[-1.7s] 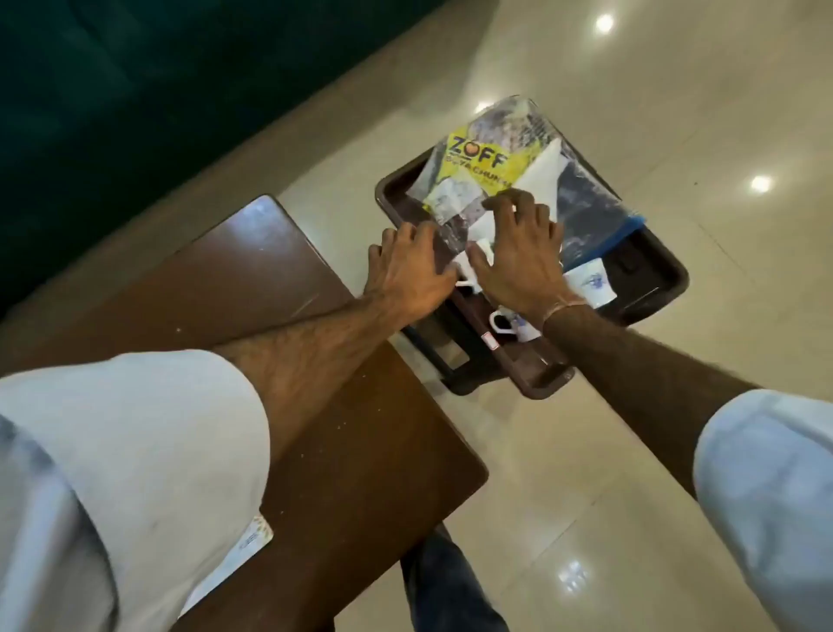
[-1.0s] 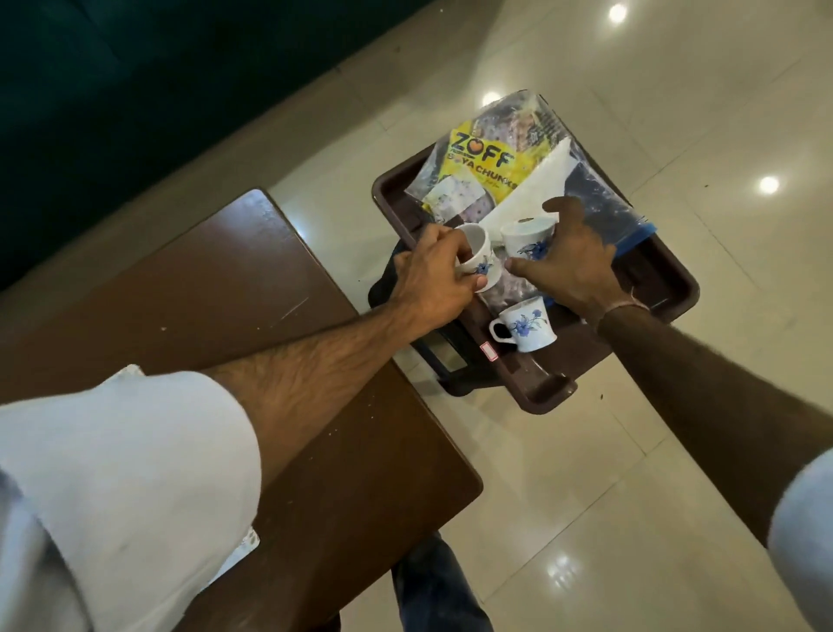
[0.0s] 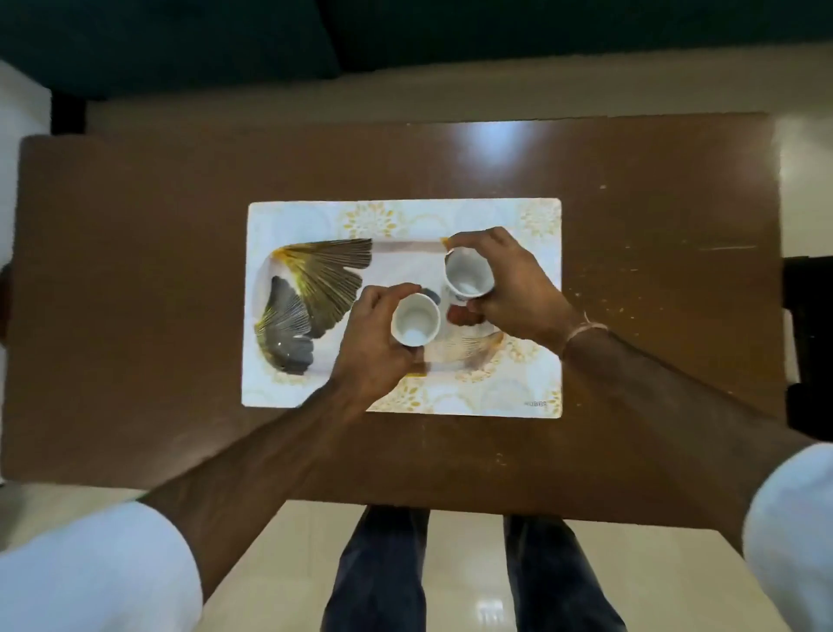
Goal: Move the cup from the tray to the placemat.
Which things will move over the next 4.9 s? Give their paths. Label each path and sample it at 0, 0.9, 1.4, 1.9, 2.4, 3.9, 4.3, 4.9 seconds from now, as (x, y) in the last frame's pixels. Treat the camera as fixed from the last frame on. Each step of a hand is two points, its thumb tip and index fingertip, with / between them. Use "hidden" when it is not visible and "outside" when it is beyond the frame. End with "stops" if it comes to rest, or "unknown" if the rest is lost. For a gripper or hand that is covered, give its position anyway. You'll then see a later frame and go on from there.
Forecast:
white cup with blue flowers: (416, 321) (366, 328) (340, 332) (340, 332) (340, 332) (340, 332) (341, 335) (342, 340)
white cup with blue flowers: (469, 272) (384, 285) (341, 291) (341, 291) (341, 291) (341, 291) (341, 283) hidden
white cup with blue flowers: outside outside outside outside outside (401, 275) (401, 279) (390, 280)
white cup with blue flowers: outside outside outside outside outside (398, 332) (396, 332) (391, 333)
left hand: (424, 352)/(422, 291) (400, 303)/(380, 249) (786, 331)/(779, 273) outside outside (369, 278)/(420, 238) (337, 316)/(341, 272) (403, 271)/(395, 225)
right hand: (466, 310)/(453, 246) (443, 272)/(419, 204) (791, 296)/(809, 238) outside outside (388, 366)/(430, 328) (408, 282)/(411, 269) (439, 272)/(457, 245)

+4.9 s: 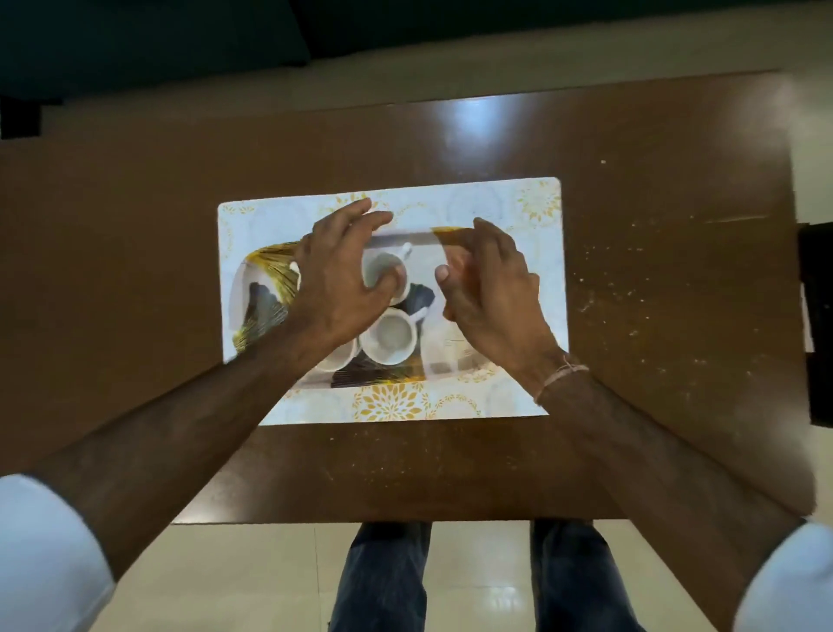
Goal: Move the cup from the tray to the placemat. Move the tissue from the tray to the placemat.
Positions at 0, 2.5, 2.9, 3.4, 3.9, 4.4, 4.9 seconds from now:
folded white tissue: hidden hidden outside outside (717, 396) (476, 342) (469, 347)
left hand: (399, 267)/(388, 216) outside outside outside (689, 379)/(683, 378) (427, 360)/(414, 376) (411, 358)/(409, 334)

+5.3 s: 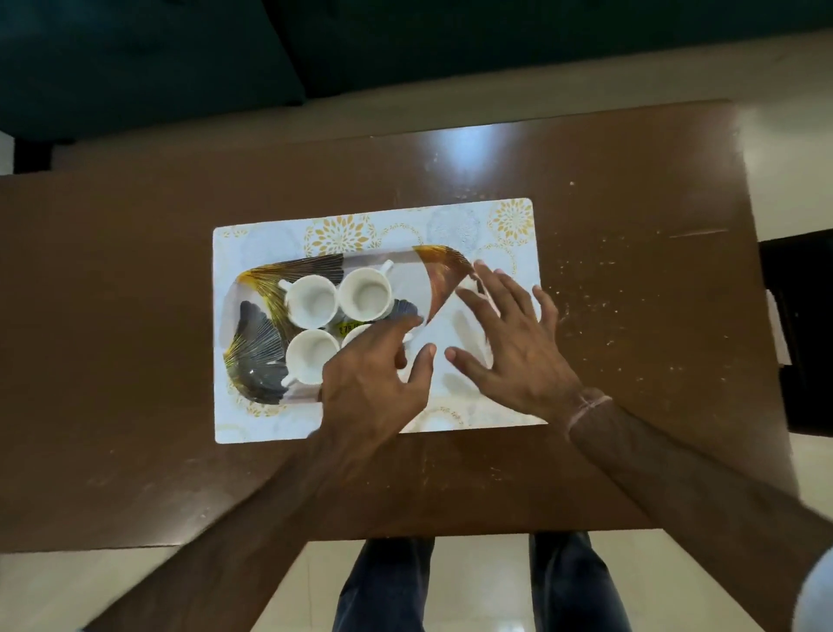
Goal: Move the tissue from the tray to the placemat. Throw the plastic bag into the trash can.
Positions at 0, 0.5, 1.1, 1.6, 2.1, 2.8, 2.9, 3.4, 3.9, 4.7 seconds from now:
left hand: (431, 343)/(416, 316) (745, 293)/(735, 252) outside outside outside outside outside outside outside unknown
right hand: (448, 345)/(457, 286) (769, 302)/(788, 263) outside outside outside outside outside outside outside unknown

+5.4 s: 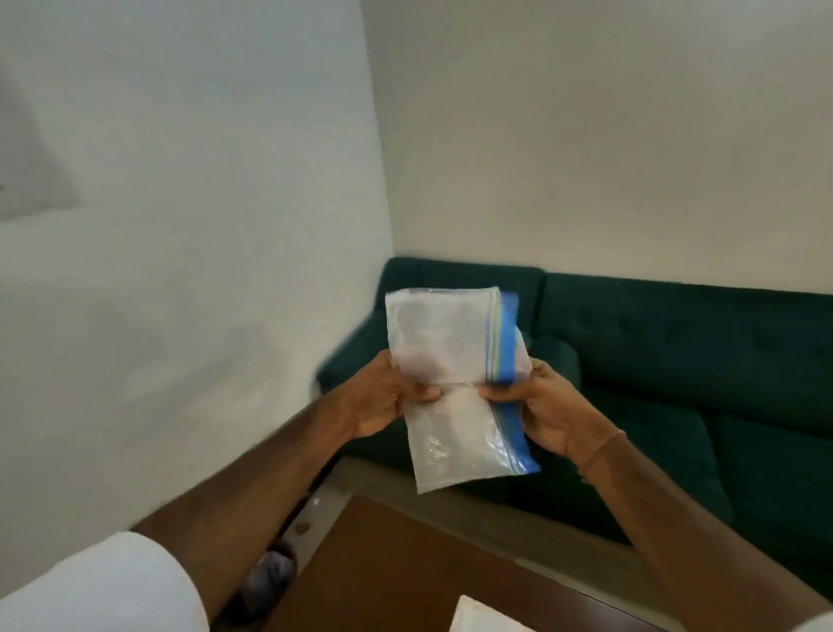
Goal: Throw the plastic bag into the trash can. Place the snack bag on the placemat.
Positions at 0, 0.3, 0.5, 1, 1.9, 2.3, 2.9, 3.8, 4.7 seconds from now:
clear zip bag with blue seal: (458, 387) (289, 448) (238, 447) (238, 533) (253, 581) (236, 536) (236, 536) hidden hidden
left hand: (443, 395)/(452, 368) (259, 438)/(303, 439) (215, 475)/(250, 453) (219, 574)/(232, 555) (253, 597)/(251, 597) (259, 487)/(258, 469) (267, 297)/(259, 268) (391, 182)/(379, 124) (796, 512)/(778, 449)
right hand: (482, 396)/(471, 372) (358, 422)/(340, 435) (294, 463)/(276, 449) (255, 560)/(255, 548) (257, 584)/(265, 574) (263, 483)/(274, 469) (284, 293)/(299, 270) (459, 154)/(484, 105) outside

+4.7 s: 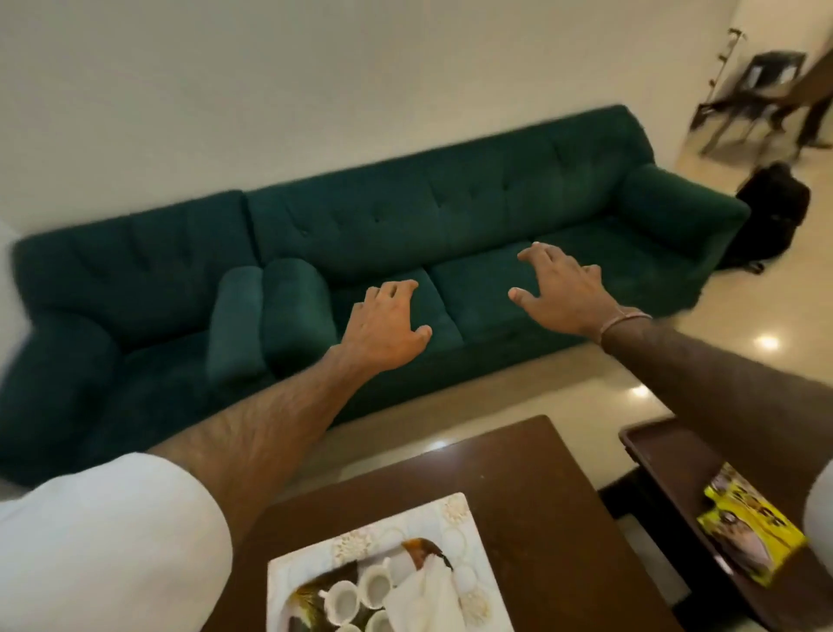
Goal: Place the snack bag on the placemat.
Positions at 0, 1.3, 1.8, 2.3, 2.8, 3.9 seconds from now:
yellow Zoff soya chunks packet: (751, 534) (735, 553) (755, 555) (706, 423) (509, 403) (464, 578)
yellow Zoff soya chunks packet: (729, 486) (773, 493) (757, 465) (645, 386) (444, 424) outside
left hand: (429, 326)/(410, 279) (753, 496)/(750, 479) (736, 474)/(721, 459) (637, 403)/(625, 392) (442, 429)/(430, 412) outside
right hand: (509, 289)/(521, 253) (764, 545)/(776, 552) (780, 549)/(776, 539) (719, 426)/(710, 412) (518, 402)/(516, 389) (461, 577)/(455, 565)

